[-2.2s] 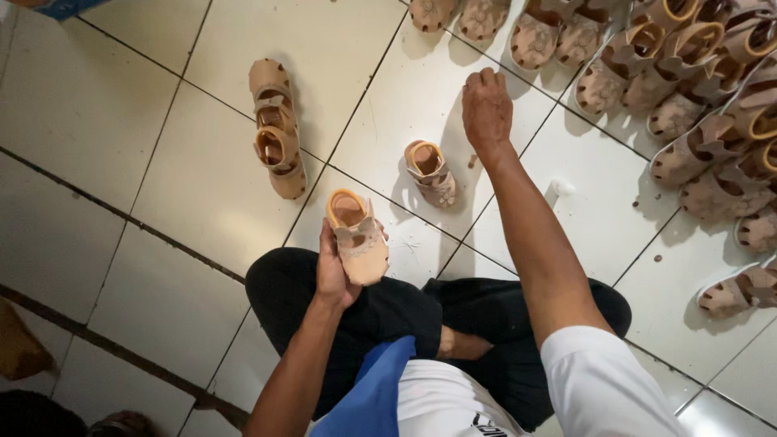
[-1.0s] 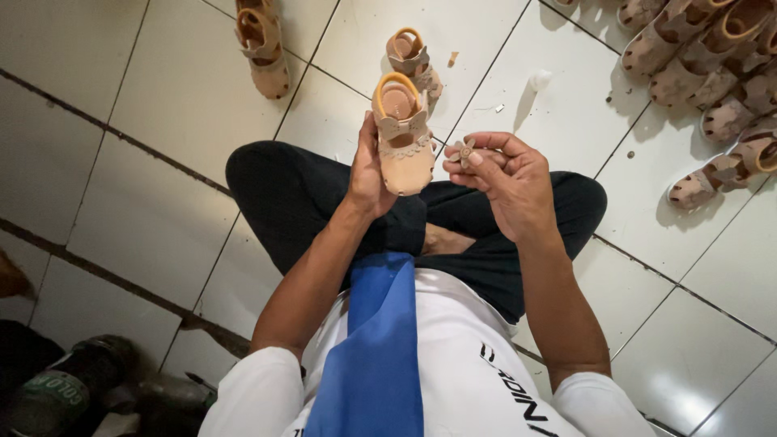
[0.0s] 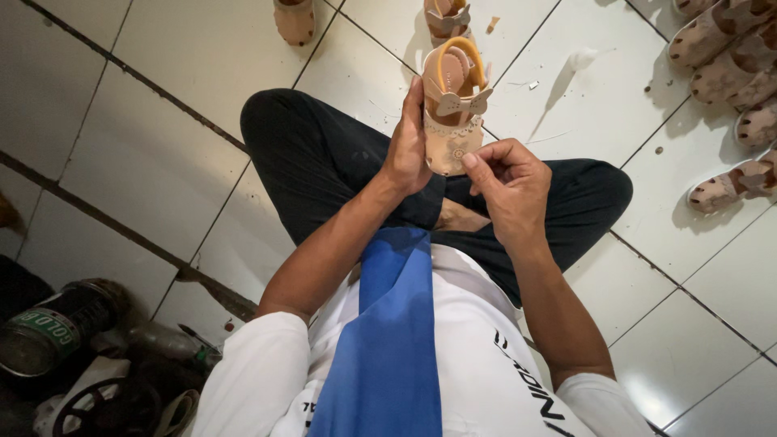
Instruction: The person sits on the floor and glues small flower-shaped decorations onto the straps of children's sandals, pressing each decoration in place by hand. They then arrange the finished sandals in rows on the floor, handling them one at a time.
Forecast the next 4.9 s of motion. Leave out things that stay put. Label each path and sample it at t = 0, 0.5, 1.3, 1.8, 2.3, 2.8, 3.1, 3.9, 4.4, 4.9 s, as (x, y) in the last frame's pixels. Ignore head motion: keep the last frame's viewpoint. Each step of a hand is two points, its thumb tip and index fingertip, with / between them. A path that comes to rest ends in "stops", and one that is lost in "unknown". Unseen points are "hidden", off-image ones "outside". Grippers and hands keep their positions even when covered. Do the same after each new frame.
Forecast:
beige child's sandal: (454, 109) (454, 115) (470, 146) (478, 165) (478, 164) (465, 148) (443, 126) (503, 184) (514, 164) (517, 177)
beige child's sandal: (447, 18) (447, 18) (447, 18) (447, 18) (447, 18) (447, 18) (447, 18) (433, 35) (443, 78) (459, 126)
small beige flower decoration: (459, 151) (459, 154) hidden hidden hidden hidden (442, 154) hidden hidden hidden
left hand: (411, 86)/(461, 84) (409, 93)/(450, 85) (444, 110)/(480, 117) (465, 119)/(498, 149) (463, 122)/(491, 152) (439, 116)/(471, 129) (407, 101)/(451, 108) (446, 74)/(398, 39) (395, 101)/(409, 82) (422, 52)/(432, 81)
right hand: (469, 157)/(475, 160) (466, 160)/(473, 166) (449, 198)/(447, 187) (452, 213)/(450, 201) (459, 206)/(451, 192) (448, 192)/(455, 168) (449, 193)/(470, 151) (471, 212)/(502, 184) (481, 191)/(505, 165) (493, 209)/(524, 164)

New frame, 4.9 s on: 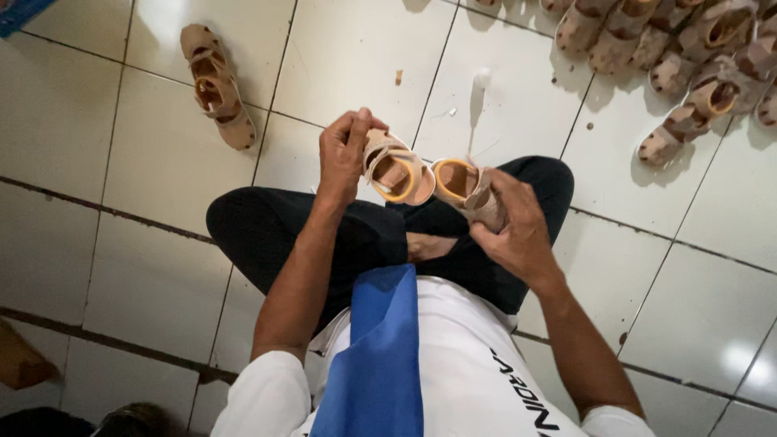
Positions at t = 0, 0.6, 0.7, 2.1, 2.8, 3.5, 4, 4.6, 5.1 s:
beige child's sandal: (470, 192) (472, 205) (460, 209) (434, 154) (396, 2) (384, 5) stops
beige child's sandal: (396, 169) (401, 174) (411, 185) (432, 93) outside outside stops
beige child's sandal: (208, 63) (208, 63) (208, 63) (208, 63) (208, 63) (249, 70) (386, 171) (385, 112) (381, 122)
beige child's sandal: (231, 120) (231, 120) (231, 120) (231, 120) (231, 120) (263, 134) (357, 182) (327, 112) (346, 107)
left hand: (363, 112)/(381, 131) (371, 122)/(378, 136) (383, 135)/(386, 147) (397, 156)/(394, 142) (309, 167)/(294, 151) (279, 110)/(258, 94) (368, 183)/(373, 150) (335, 128)/(314, 92) (421, 83)/(414, 37)
right hand: (477, 223)/(487, 174) (476, 231)/(481, 181) (468, 234)/(469, 186) (432, 148)/(448, 134) (406, 44)/outside (436, 174)/(438, 150) (410, 195)/(408, 154) (386, 152)/(391, 126) (592, 151)/(596, 136)

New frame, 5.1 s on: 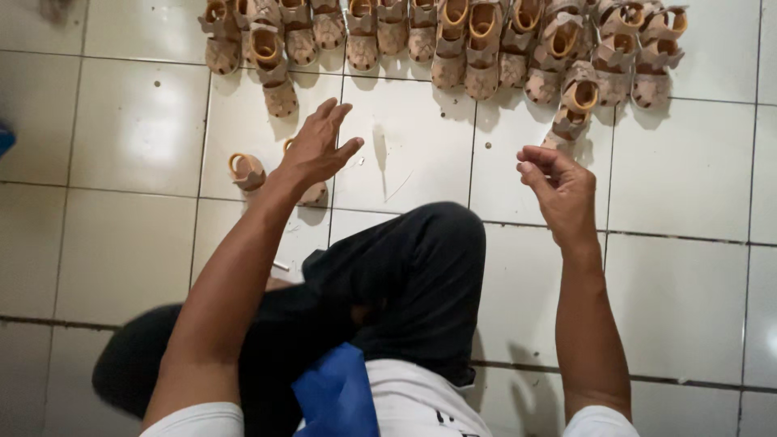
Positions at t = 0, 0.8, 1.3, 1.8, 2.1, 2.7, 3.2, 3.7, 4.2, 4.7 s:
small beige flower decoration: hidden (517, 4) (516, 0) (482, 2) outside outside hidden hidden hidden hidden
left hand: (358, 143)/(343, 106) (334, 262)/(381, 203) (331, 293)/(380, 237) (366, 262)/(390, 231) (368, 263)/(391, 226) (340, 262)/(386, 233) (359, 300)/(379, 269) (350, 277)/(382, 250) (369, 252)/(389, 224) (375, 74)/(374, 31)
right hand: (523, 165)/(523, 151) (525, 8)/outside (511, 5)/(517, 2) (487, 3)/(484, 5) outside/(484, 0) outside outside outside (493, 23)/(495, 18) outside

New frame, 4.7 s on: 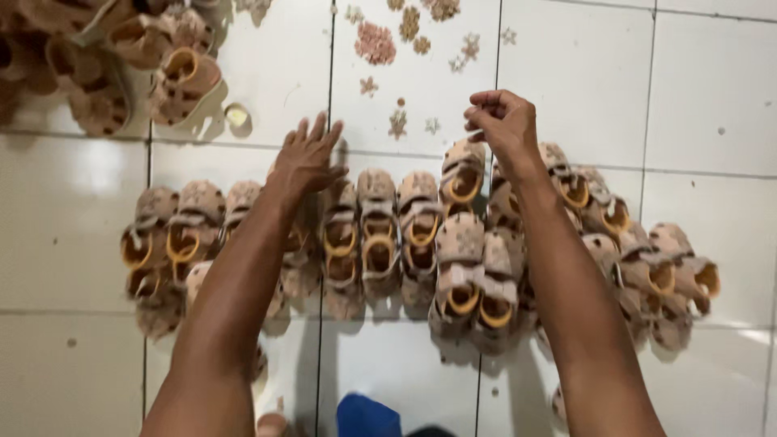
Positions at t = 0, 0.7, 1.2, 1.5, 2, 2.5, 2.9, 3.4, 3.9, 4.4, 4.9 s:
small beige flower decoration: (398, 118) (398, 118) (398, 118) (398, 118) (398, 118) (398, 118) (398, 118) (410, 145) (412, 161) (413, 170) (413, 170)
small pale flower decoration: (509, 36) (510, 52) (500, 110) (469, 94) stops
small pale flower decoration: (432, 125) (432, 125) (432, 125) (432, 125) (432, 125) (443, 121) (466, 107) stops
left hand: (349, 176)/(345, 125) (343, 224)/(341, 154) (339, 194)/(337, 122) (344, 200)/(345, 125) (350, 201)/(351, 125) (353, 198)/(353, 122) (348, 200)/(349, 123) (351, 199)/(351, 122) (353, 198)/(354, 120) (357, 195)/(356, 119) (337, 157)/(356, 103)
right hand: (471, 112)/(472, 105) (512, 67)/(508, 78) (508, 115)/(508, 119) (484, 53)/(492, 62) (488, 68)/(487, 80) (452, 133)/(450, 131) (471, 102)/(467, 121) (413, 142)/(417, 139) (434, 141)/(441, 135) (464, 132)/(467, 127) (488, 157)/(502, 160)

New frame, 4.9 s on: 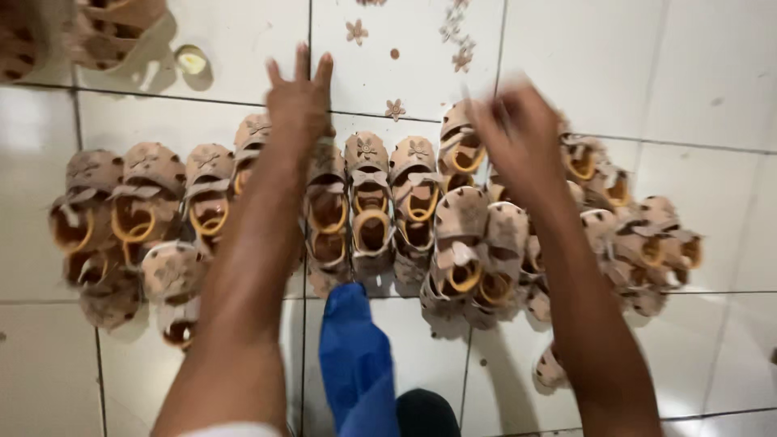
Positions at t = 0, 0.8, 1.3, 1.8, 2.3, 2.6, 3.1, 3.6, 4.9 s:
beige child's sandal: hidden (261, 431) (261, 431) (261, 431) (264, 433) outside outside outside outside
small white glue bottle: hidden hidden (371, 365) (371, 365) (371, 365) (371, 365) (388, 331) (401, 306) outside
small beige flower decoration: hidden hidden (372, 362) (349, 371) stops
left hand: (307, 117)/(327, 54) (401, 329)/(388, 291) (298, 343)/(298, 355) (294, 358)/(296, 356) (302, 334)/(310, 334) (275, 324)/(295, 299) (233, 357)/(288, 319) (226, 360)/(291, 321) (271, 347)/(322, 304)
right hand: (476, 122)/(489, 127) (399, 303)/(396, 290) (386, 265)/(383, 259) (385, 197)/(387, 180) (315, 273)/(318, 254) (307, 340)/(324, 319) (411, 244)/(387, 225) (411, 284)/(410, 271) (420, 428)/(422, 432)

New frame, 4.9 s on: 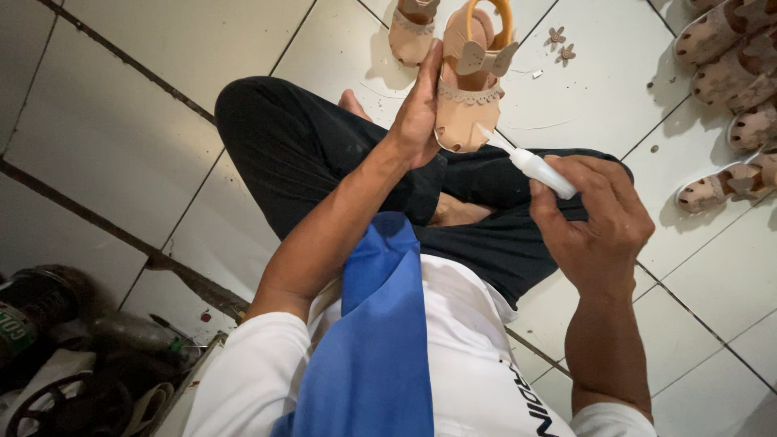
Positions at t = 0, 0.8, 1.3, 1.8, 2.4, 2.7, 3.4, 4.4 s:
beige child's sandal: (472, 79) (467, 82) (466, 84) (472, 81) (465, 69) (437, 66) (436, 74) (465, 99)
small white glue bottle: (541, 172) (549, 174) (540, 170) (543, 170) (632, 118) (602, 72) (598, 64) (598, 64)
small beige flower decoration: (566, 55) (566, 55) (566, 55) (566, 55) (566, 55) (566, 55) (554, 57) (601, 129)
left hand: (431, 50)/(487, 55) (433, 46)/(487, 47) (430, 50)/(482, 51) (427, 51)/(483, 55) (389, 60)/(446, 81) (361, 60)/(411, 81) (358, 68)/(410, 85) (389, 67)/(442, 86)
right hand: (542, 176)/(558, 166) (551, 172)/(566, 160) (546, 173)/(562, 159) (537, 173)/(552, 162) (590, 102)/(604, 104) (557, 77)/(569, 85) (517, 81)/(525, 79) (517, 125)/(511, 109)

